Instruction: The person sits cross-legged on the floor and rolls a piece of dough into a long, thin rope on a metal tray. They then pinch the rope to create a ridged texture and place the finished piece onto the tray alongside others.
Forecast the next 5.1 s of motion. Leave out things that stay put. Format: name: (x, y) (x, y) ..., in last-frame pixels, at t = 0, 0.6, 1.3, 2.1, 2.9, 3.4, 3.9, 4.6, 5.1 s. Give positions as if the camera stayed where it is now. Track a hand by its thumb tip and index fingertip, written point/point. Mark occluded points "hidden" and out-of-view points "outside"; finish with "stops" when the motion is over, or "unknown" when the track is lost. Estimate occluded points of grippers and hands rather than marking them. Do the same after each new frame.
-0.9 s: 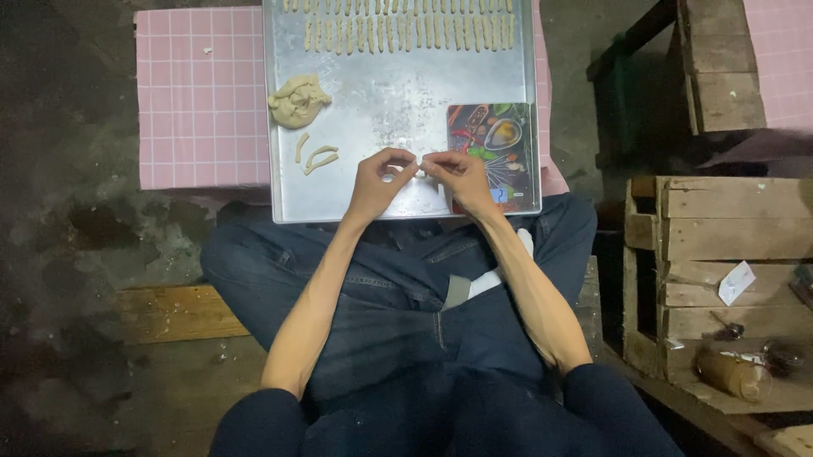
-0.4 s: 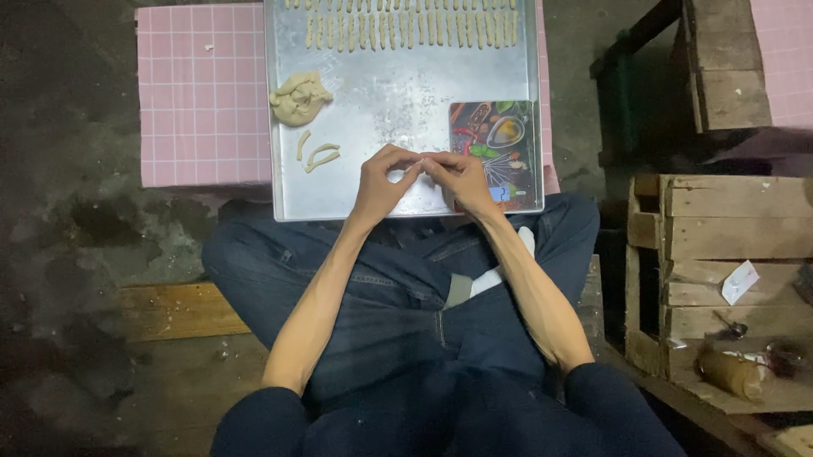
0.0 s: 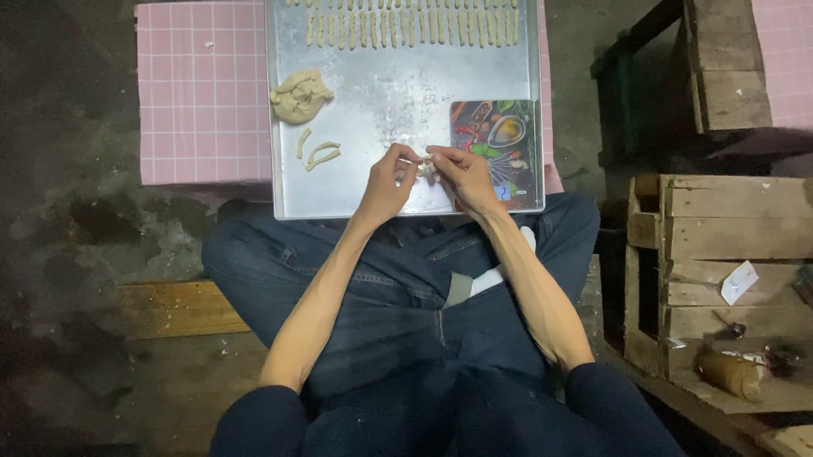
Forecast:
ridged dough strip: (424, 165) (424, 155) (421, 154) (423, 154) (426, 157) (425, 158) (422, 163) (426, 168) (407, 167)
left hand: (415, 165)/(417, 159) (418, 161)/(419, 156) (420, 155)/(417, 152) (418, 154)/(417, 147) (420, 158)/(421, 150) (422, 161)/(424, 151) (422, 163)/(423, 153) (418, 161)/(421, 154) (404, 154)/(399, 141)
right hand: (434, 155)/(431, 149) (441, 149)/(435, 146) (432, 158)/(432, 150) (430, 160)/(434, 147) (427, 161)/(431, 149) (427, 163)/(429, 152) (425, 166)/(419, 168) (417, 172)/(420, 158) (415, 178)/(415, 158)

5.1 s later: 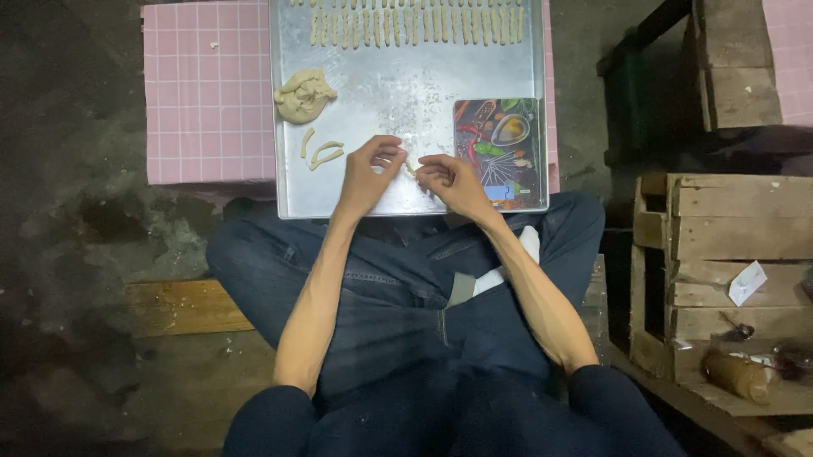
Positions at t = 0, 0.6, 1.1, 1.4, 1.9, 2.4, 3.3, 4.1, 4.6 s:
ridged dough strip: (409, 168) (298, 39) (303, 25) stops
thin dough strip: (329, 157) (329, 157) (329, 157) (329, 157) (329, 157) (329, 157) (329, 157) (388, 170) (478, 166)
left hand: (405, 155)/(401, 141) (294, 29)/(301, 30) (295, 6)/(297, 15) (299, 17)/(298, 30) (283, 31)/(291, 41) (297, 19)/(296, 30) (330, 109)/(325, 105) (390, 177)/(391, 171) (471, 168)/(477, 158)
right hand: (417, 178)/(417, 159) (423, 171)/(418, 165) (428, 168)/(424, 162) (437, 163)/(434, 157) (437, 163)/(434, 157) (437, 163)/(433, 158) (440, 165)/(435, 158) (417, 189)/(418, 155) (488, 170)/(484, 165)

